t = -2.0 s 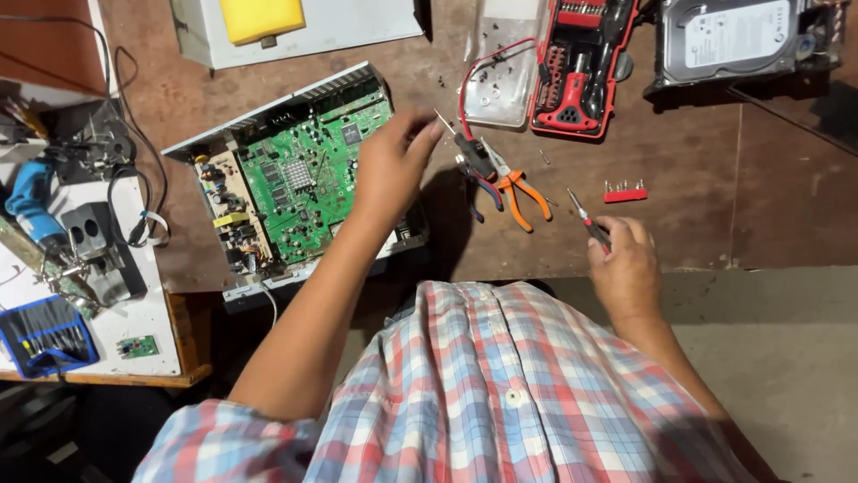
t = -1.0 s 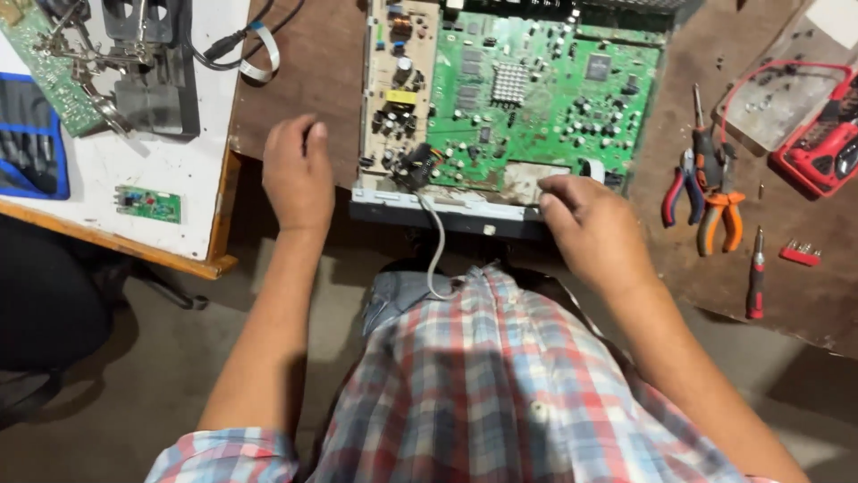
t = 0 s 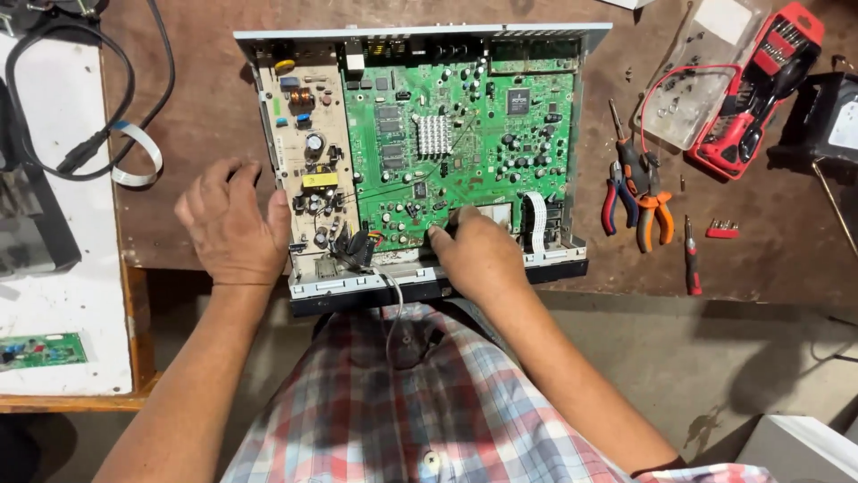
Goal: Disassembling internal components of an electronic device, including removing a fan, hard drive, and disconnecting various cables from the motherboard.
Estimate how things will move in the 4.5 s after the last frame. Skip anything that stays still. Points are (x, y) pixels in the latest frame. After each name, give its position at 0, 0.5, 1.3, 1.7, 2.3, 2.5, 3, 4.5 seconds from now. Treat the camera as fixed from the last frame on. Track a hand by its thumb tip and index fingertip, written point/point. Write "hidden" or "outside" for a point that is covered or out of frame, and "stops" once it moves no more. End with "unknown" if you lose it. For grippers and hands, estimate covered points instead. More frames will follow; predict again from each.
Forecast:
left hand: (281, 192)/(256, 170) (283, 194)/(255, 170) (280, 193)/(252, 168) (281, 193)/(252, 168) (323, 224)/(327, 212) (538, 245)/(516, 235) (542, 206)/(510, 215) (521, 212)/(512, 227)
right hand: (433, 233)/(455, 227) (435, 224)/(458, 234) (430, 222)/(451, 237) (430, 222)/(453, 237) (456, 238)/(464, 246) (586, 206)/(578, 201) (565, 214)/(559, 207) (560, 211)/(558, 206)

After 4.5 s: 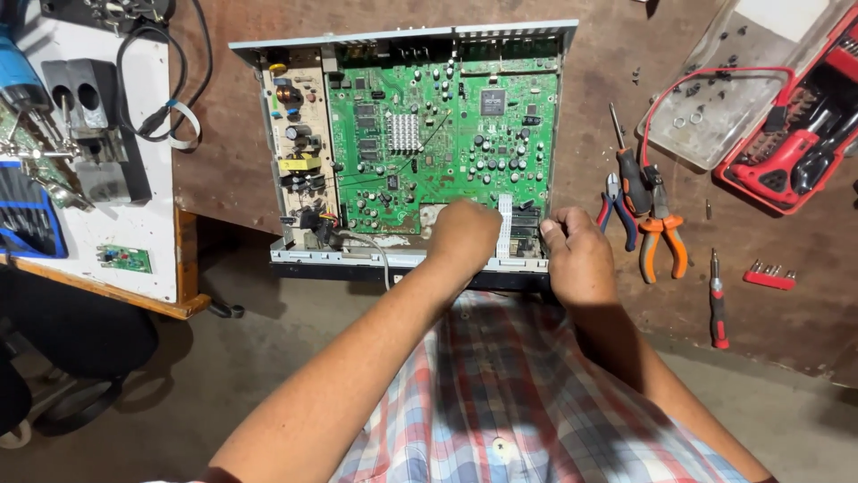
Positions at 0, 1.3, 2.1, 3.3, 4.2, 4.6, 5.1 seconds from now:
red and gray precision screwdriver: (717, 301) (712, 297) (625, 270) (547, 171) (535, 165) (541, 163) hidden
left hand: (491, 219)/(490, 233) (274, 266)/(286, 255) (261, 193)/(258, 170) (255, 184)/(250, 166) (256, 183)/(250, 165) (253, 183)/(249, 166) (267, 182)/(258, 165)
right hand: (547, 225)/(552, 220) (704, 314)/(729, 313) (622, 293)/(622, 284) (534, 186)/(536, 174) (523, 164)/(546, 211) (543, 174)/(560, 175) (501, 167)/(552, 181)

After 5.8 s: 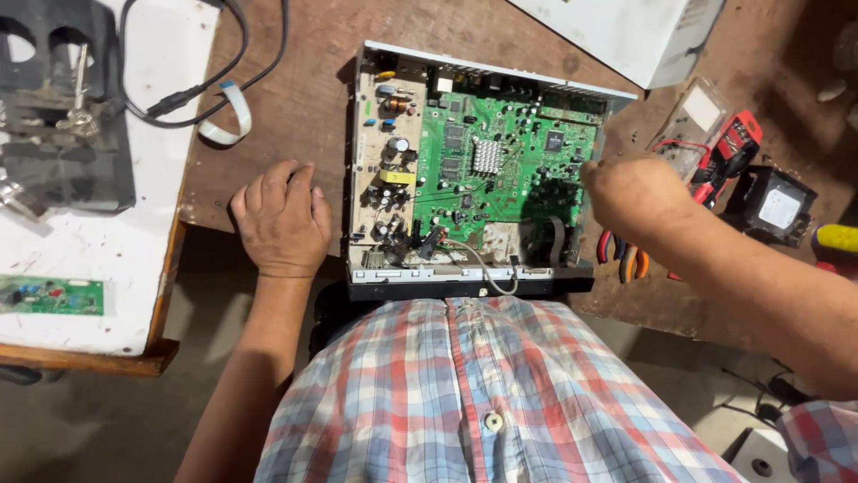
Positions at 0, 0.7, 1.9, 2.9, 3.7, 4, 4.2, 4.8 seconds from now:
left hand: (317, 189)/(310, 170) (316, 187)/(308, 168) (361, 182)/(344, 151) (364, 175)/(347, 145) (355, 190)/(320, 152) (356, 188)/(322, 151) stops
right hand: (603, 186)/(606, 195) (606, 195)/(608, 200) (594, 215)/(600, 228) (600, 210)/(616, 211) (593, 216)/(591, 207) (592, 211)/(587, 201) (595, 207)/(588, 199) (599, 199)/(591, 197)

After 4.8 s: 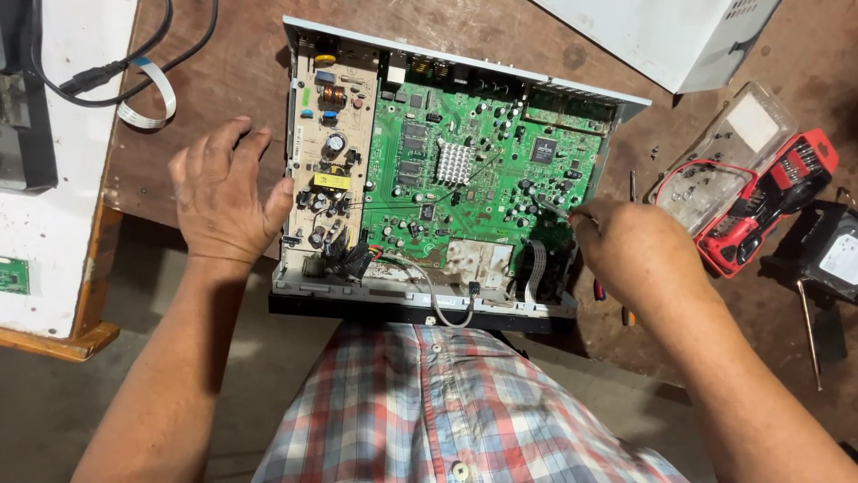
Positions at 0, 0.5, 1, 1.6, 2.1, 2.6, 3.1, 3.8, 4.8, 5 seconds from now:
red and gray precision screwdriver: (570, 216) (569, 212) (568, 208) hidden hidden hidden hidden hidden (621, 362) (665, 378)
small screw: hidden hidden hidden hidden hidden hidden hidden hidden (596, 320) (651, 351)
left hand: (293, 182)/(264, 137) (296, 183)/(266, 137) (296, 175)/(259, 132) (282, 174)/(254, 132) (277, 174)/(252, 130) (275, 173)/(250, 130) (276, 172)/(253, 132) (277, 170)/(252, 128) (584, 342)/(588, 286) (653, 353)/(648, 350)
right hand: (581, 222)/(577, 218) (576, 220)/(583, 217) (568, 200)/(583, 220) (535, 201)/(596, 200) (588, 227)/(588, 229) (603, 229)/(598, 225) (570, 200)/(576, 204) (584, 217)/(591, 206) (616, 390)/(626, 360) (657, 395)/(668, 369)

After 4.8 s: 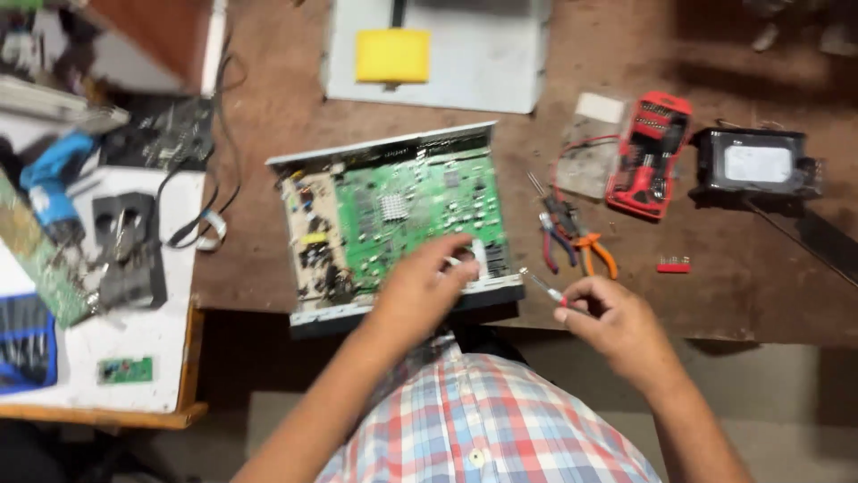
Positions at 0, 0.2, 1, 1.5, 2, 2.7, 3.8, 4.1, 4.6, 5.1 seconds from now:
red and gray precision screwdriver: (558, 297) (607, 300) (692, 329) (698, 305) (697, 280) (658, 304) (659, 308) (660, 298) (649, 298) (600, 303)
small screw: (523, 271) (575, 279) (571, 142) hidden hidden hidden hidden hidden hidden hidden
left hand: (478, 266)/(474, 234) (574, 279)/(575, 280) (582, 149)/(566, 145) (543, 283)/(539, 283) (556, 299)/(548, 297) (639, 276)/(636, 278) (600, 265)/(599, 265) (639, 264)/(638, 264) (605, 279)/(613, 280) (541, 302)/(540, 253)
right hand: (561, 318)/(564, 295) (606, 316)/(607, 293) (692, 336)/(687, 340) (700, 313)/(693, 314) (691, 305)/(698, 282) (676, 318)/(661, 295) (661, 316)/(653, 307) (671, 305)/(658, 296) (650, 306)/(639, 289) (604, 309)/(590, 304)

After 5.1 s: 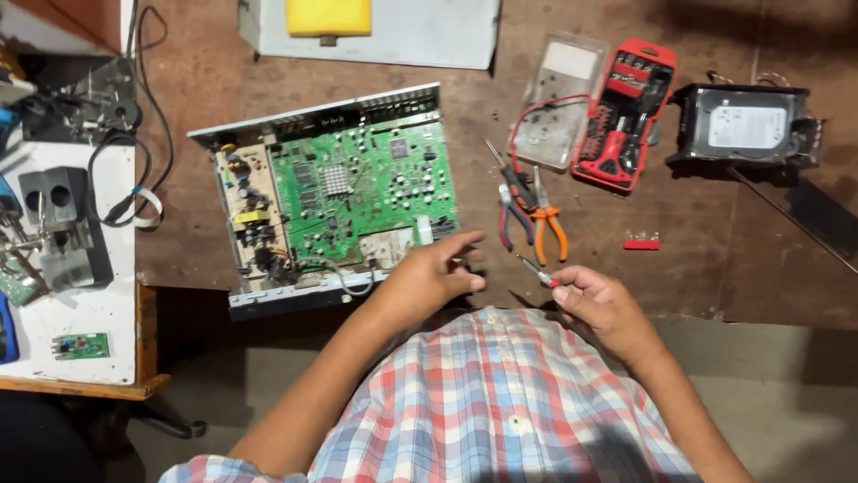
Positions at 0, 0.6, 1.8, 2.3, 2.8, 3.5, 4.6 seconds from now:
red and gray precision screwdriver: (551, 283) (447, 208) hidden hidden hidden hidden (439, 183)
left hand: (479, 286)/(484, 232) (229, 218)/(227, 207) (230, 220)/(234, 214) (229, 219)/(233, 213) (227, 218)/(234, 214) (226, 217)/(231, 212) (384, 193)/(389, 173)
right hand: (553, 291)/(542, 283) (450, 217)/(461, 207) (448, 185)/(459, 180) (453, 177)/(469, 183) (430, 161)/(440, 164) (452, 172)/(456, 168) (435, 193)/(458, 183)

